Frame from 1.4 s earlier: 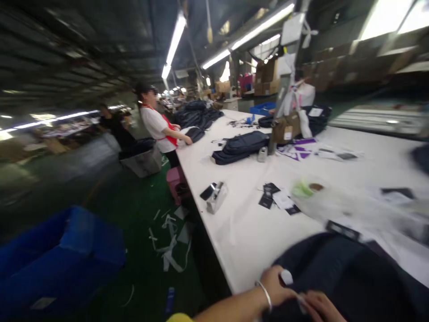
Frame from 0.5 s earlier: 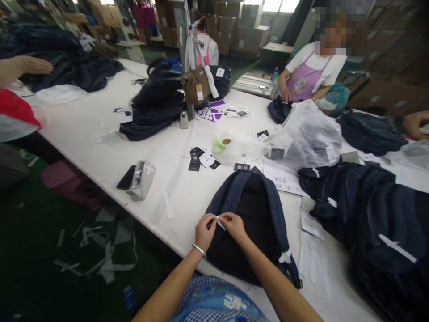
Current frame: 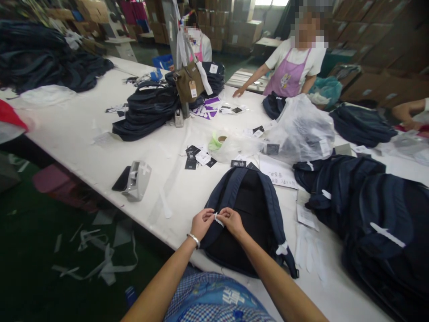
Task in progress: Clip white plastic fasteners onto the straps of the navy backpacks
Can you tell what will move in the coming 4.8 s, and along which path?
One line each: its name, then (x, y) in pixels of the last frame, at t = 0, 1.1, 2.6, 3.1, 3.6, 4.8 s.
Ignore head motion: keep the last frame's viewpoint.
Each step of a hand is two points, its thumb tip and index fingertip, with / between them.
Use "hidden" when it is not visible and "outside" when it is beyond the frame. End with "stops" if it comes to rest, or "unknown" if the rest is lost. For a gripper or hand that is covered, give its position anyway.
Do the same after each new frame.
navy backpack with black back panel: (245, 219) (245, 219) (245, 219) (228, 235) (228, 234) (221, 226)
white plastic strap fastener: (218, 218) (215, 217) (221, 222) (214, 205) (212, 201) (204, 195)
right hand: (216, 215)/(219, 216) (221, 220)/(216, 220) (248, 267)/(257, 251) (232, 260)/(233, 252) (236, 261)/(242, 247) (225, 254)/(224, 240)

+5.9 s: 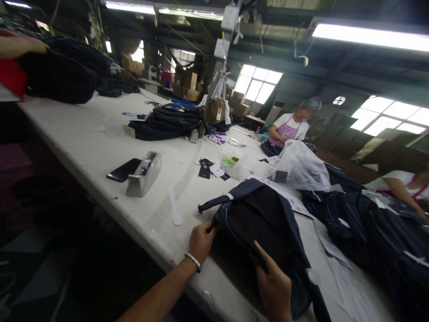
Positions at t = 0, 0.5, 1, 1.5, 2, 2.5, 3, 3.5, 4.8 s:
navy backpack with black back panel: (258, 237) (258, 238) (258, 235) (258, 233) (254, 238) (252, 230) (252, 231) (247, 230) (248, 230)
white plastic strap fastener: (229, 196) (229, 196) (229, 196) (228, 197) (222, 198) (224, 201) (227, 202) (225, 204) (229, 206)
left hand: (219, 225)/(220, 223) (225, 228)/(225, 215) (216, 231)/(218, 205) (214, 225)/(216, 206) (206, 222)/(209, 219) (244, 295)/(259, 276) (258, 275)/(262, 269) (257, 262)/(254, 251) (298, 292)/(294, 277)
right hand: (257, 259)/(257, 243) (258, 260)/(257, 244) (257, 260)/(258, 244) (255, 263)/(256, 245) (246, 279)/(235, 258) (236, 301)/(232, 273) outside/(312, 317) (290, 302)/(314, 296) (299, 302)/(297, 303)

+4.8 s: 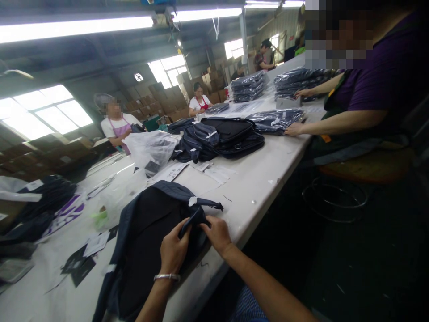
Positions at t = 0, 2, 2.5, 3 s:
navy backpack with black back panel: (154, 241) (168, 232) (135, 228) (144, 121)
white plastic strap fastener: (111, 268) (125, 277) (79, 253) (89, 115)
left hand: (190, 227)/(188, 220) (135, 300)/(120, 319) (91, 290)/(103, 285) (126, 142)/(129, 145)
right hand: (201, 223)/(202, 225) (202, 234)/(219, 222) (168, 208)/(169, 213) (186, 94)/(188, 98)

